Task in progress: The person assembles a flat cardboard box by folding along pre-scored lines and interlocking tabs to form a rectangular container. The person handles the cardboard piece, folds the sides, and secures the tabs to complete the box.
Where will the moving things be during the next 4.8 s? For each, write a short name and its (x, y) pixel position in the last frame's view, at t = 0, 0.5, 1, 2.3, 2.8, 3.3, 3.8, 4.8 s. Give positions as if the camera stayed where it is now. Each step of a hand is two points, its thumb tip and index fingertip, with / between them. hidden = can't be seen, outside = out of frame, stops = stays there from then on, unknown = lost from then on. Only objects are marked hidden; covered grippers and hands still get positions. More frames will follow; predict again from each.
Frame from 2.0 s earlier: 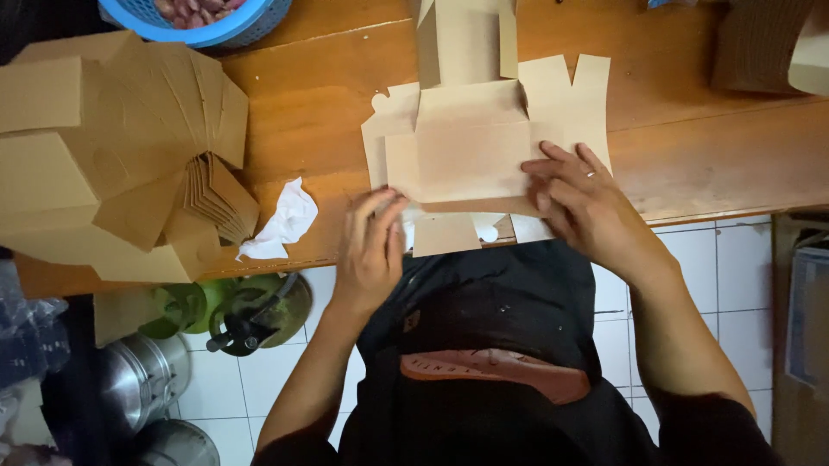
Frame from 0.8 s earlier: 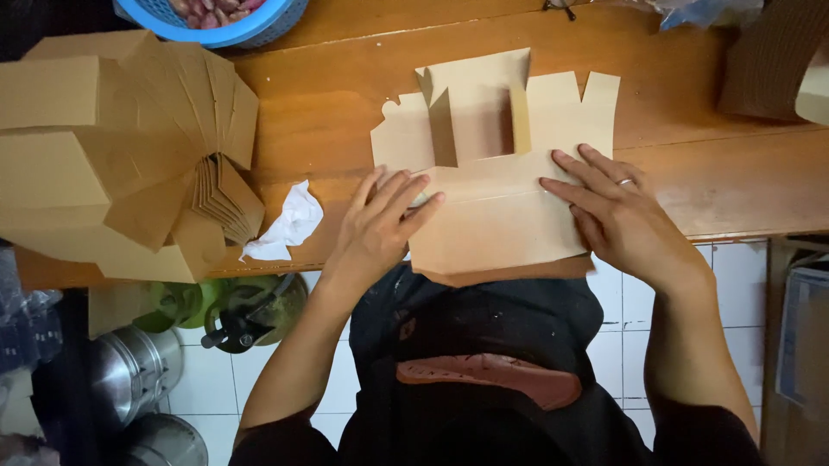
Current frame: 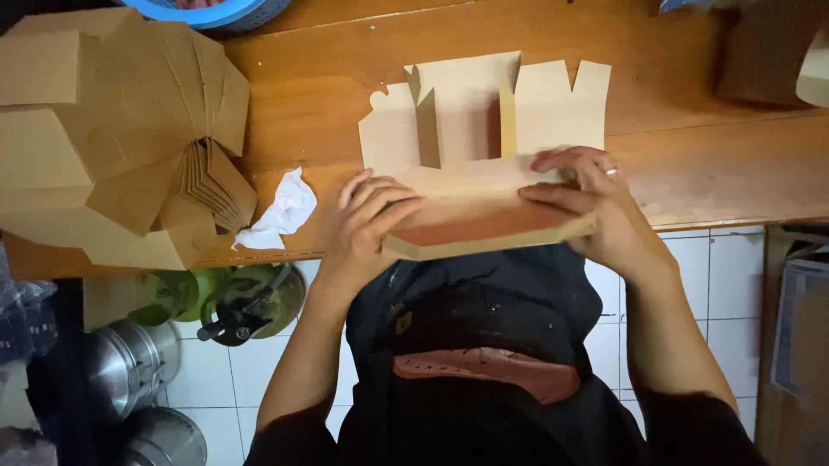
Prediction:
brown cardboard box blank: (479, 175) (480, 142) (484, 134) (527, 119) (493, 133) (500, 140) (493, 183) (495, 175)
left hand: (406, 226)/(423, 203) (433, 188)/(401, 185) (436, 196)/(413, 181) (431, 213)/(408, 192) (441, 192)/(433, 168) (444, 181)/(423, 170) (399, 190)/(442, 186) (482, 230)/(474, 178)
right hand: (564, 207)/(520, 198) (521, 190)/(541, 183) (521, 183)/(556, 187) (589, 171)/(629, 128) (541, 171)/(568, 136) (531, 170)/(555, 145) (590, 184)/(536, 186) (506, 205)/(502, 166)

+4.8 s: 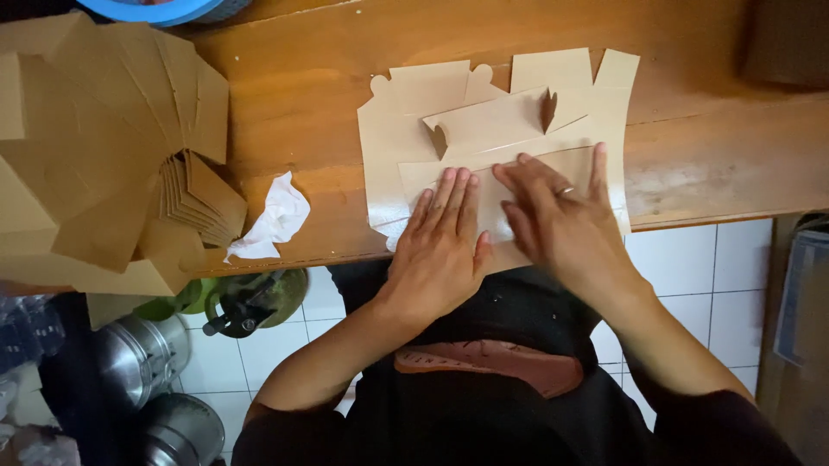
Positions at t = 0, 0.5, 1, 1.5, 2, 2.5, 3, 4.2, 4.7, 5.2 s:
brown cardboard box blank: (499, 175) (501, 182) (505, 167) (494, 178) (494, 175) (496, 181) (491, 191) (480, 204) (486, 207) (485, 189)
left hand: (486, 234)/(475, 179) (505, 230)/(480, 182) (496, 211)/(483, 186) (469, 168)/(423, 95) (464, 170)/(421, 94) (465, 169)/(411, 92) (438, 157)/(425, 114) (461, 206)/(471, 183) (434, 210)/(445, 173) (428, 177)/(416, 141)
right hand: (511, 207)/(506, 166) (550, 193)/(541, 168) (512, 190)/(522, 169) (522, 134)/(534, 80) (528, 139)/(526, 78) (516, 146)/(531, 98) (528, 141)/(533, 136) (478, 219)/(460, 164) (517, 200)/(542, 138) (537, 160)/(547, 136)

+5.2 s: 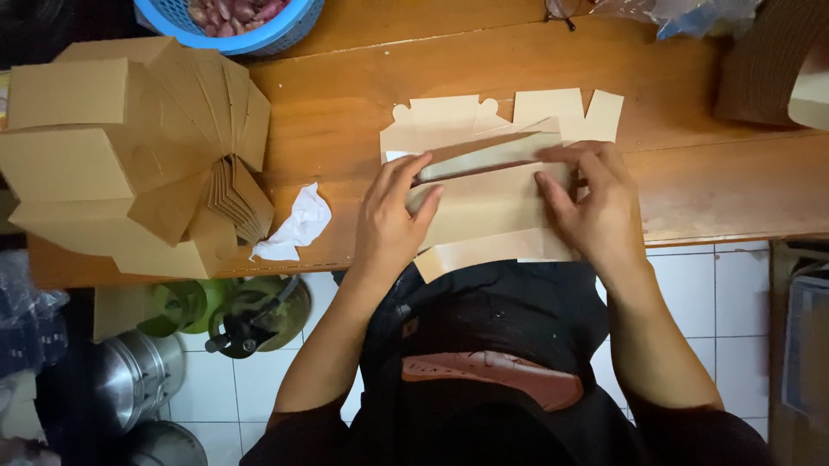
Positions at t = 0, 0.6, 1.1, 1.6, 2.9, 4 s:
brown cardboard box blank: (490, 201) (485, 190) (489, 182) (481, 164) (512, 167) (458, 121)
left hand: (439, 188)/(430, 156) (419, 168)/(404, 148) (375, 149)/(375, 150) (359, 157)/(356, 160) (435, 184)/(434, 155) (439, 241)/(413, 211)
right hand: (536, 177)/(544, 156) (545, 177)/(562, 151) (566, 163)/(592, 131) (574, 166)/(592, 143) (494, 213)/(496, 190) (493, 199)/(480, 200)

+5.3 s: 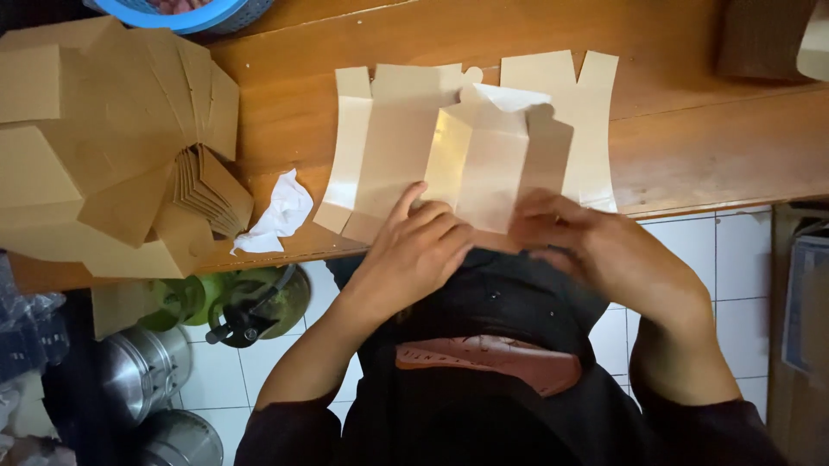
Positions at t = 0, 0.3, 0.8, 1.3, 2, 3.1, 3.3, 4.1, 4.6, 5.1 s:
brown cardboard box blank: (453, 158) (451, 142) (482, 118) (451, 107) (453, 109) (440, 110) (439, 110) (439, 109) stops
left hand: (468, 241)/(465, 241) (459, 198)/(450, 198) (496, 169)/(498, 161) (497, 158)/(499, 163) (508, 171)/(511, 156) (487, 157)/(482, 164) (487, 160)/(481, 163) (488, 168)/(490, 154) (491, 170)/(482, 163) (490, 164)/(486, 155)
right hand: (533, 256)/(517, 245) (554, 206)/(534, 196) (554, 148)/(582, 136) (525, 154)/(527, 134) (564, 136)/(577, 106) (506, 157)/(531, 110) (502, 151)/(524, 115) (505, 151)/(526, 123) (503, 159)/(523, 135) (511, 145)/(532, 122)

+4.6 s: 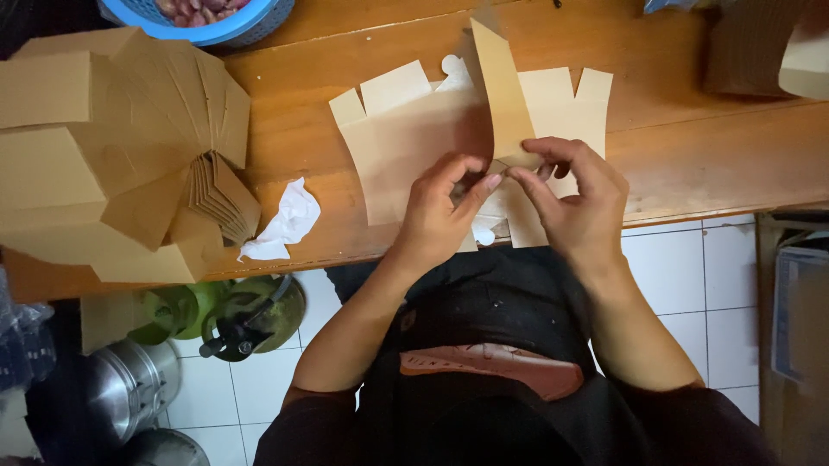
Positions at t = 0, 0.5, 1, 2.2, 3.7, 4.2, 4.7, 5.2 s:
right hand: (509, 168)/(529, 144) (517, 154)/(538, 132) (519, 168)/(538, 137) (511, 164)/(525, 122) (503, 175)/(513, 168) (508, 158)/(523, 159) (514, 157)/(526, 149) (515, 160)/(515, 158)

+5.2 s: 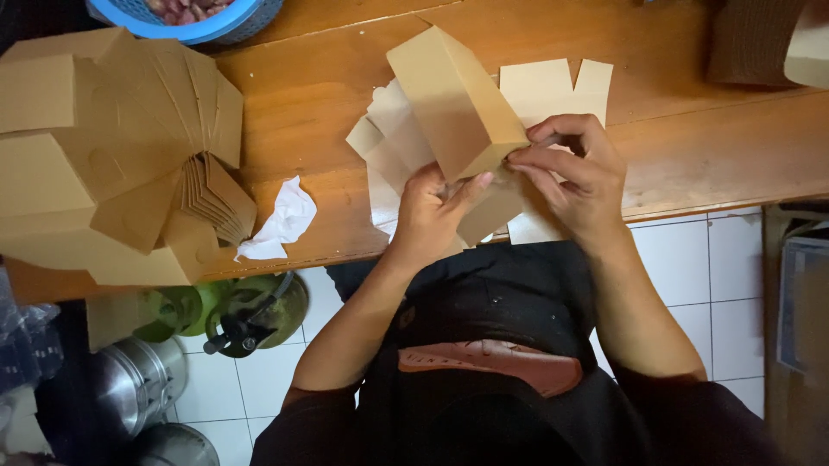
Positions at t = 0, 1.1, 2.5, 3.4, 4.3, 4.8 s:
brown cardboard box blank: (443, 127) (449, 134) (453, 109) (434, 147) (483, 101) (528, 94)
left hand: (487, 177)/(494, 155) (497, 188)/(509, 193) (481, 155)/(472, 168) (497, 173)/(493, 174) (504, 176)/(498, 166) (497, 175)/(492, 168)
right hand: (512, 156)/(513, 155) (542, 137)/(571, 90) (507, 176)/(512, 174) (512, 161)/(535, 170) (517, 170)/(500, 144) (533, 150)/(566, 116)

